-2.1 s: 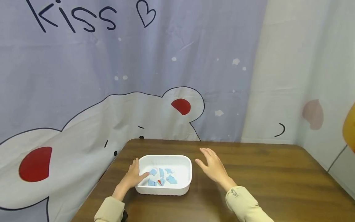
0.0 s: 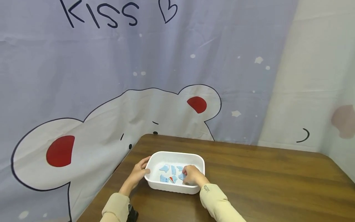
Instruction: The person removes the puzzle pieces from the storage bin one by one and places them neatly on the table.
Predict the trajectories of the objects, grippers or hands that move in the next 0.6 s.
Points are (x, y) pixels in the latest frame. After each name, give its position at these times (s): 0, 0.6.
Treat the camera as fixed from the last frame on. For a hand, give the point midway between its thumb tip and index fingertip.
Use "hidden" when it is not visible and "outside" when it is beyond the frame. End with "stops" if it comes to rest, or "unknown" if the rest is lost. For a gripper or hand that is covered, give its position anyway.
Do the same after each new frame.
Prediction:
wide light blue puzzle piece: (182, 177) (190, 160)
right hand: (182, 178) (188, 161)

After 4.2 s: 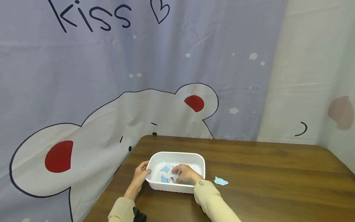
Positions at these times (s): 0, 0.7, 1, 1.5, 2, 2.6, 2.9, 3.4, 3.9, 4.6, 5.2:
blue puzzle piece with red stripe: (174, 179) (174, 179) (174, 180) (175, 180) (175, 179) (183, 160) (196, 156) (226, 166) (233, 180) stops
right hand: (173, 177) (173, 179) (173, 180) (174, 182) (174, 179) (181, 160) (193, 156) (223, 166) (232, 180) (233, 183) (224, 159)

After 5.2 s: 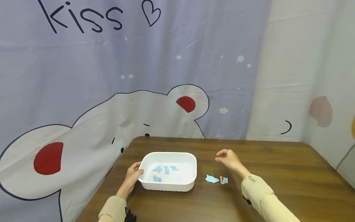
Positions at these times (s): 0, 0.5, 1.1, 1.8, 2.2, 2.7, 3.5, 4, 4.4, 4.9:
long pointed light blue puzzle piece: (158, 179) (158, 179) (158, 179) (158, 179) (157, 179) (157, 178) (177, 160) (207, 159) (228, 165) (235, 176)
right hand: (214, 157) (183, 154) (162, 168) (157, 178) (157, 179) (157, 179) (175, 161) (205, 160) (226, 167) (234, 177)

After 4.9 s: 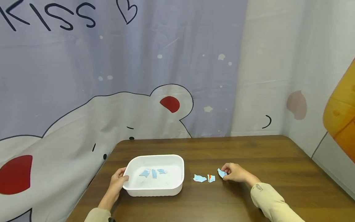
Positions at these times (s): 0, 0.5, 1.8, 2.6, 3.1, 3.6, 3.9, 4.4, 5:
right hand: (221, 175) (219, 178) (182, 157) (158, 165) (160, 168) (159, 173) (159, 173) (163, 173) (163, 170)

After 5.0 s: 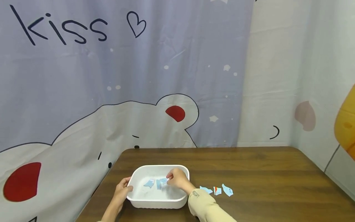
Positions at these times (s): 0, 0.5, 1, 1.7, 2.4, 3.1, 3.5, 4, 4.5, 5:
small tapered light blue puzzle piece: (164, 181) (187, 169) (222, 171) (239, 187) (239, 190) stops
right hand: (167, 180) (188, 169) (223, 172) (241, 187) (241, 191) (218, 178) (186, 169) (164, 174) (158, 181) (155, 184)

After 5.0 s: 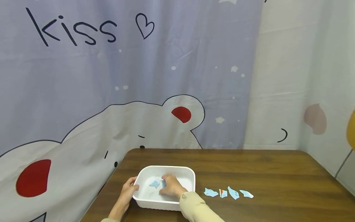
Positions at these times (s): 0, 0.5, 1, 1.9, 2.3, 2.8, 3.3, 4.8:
narrow light blue puzzle piece: (164, 184) (164, 184) (165, 184) (167, 177) (180, 169) (207, 170) (231, 174) (258, 193)
right hand: (160, 184) (161, 184) (162, 185) (164, 178) (176, 170) (202, 169) (226, 174) (253, 192)

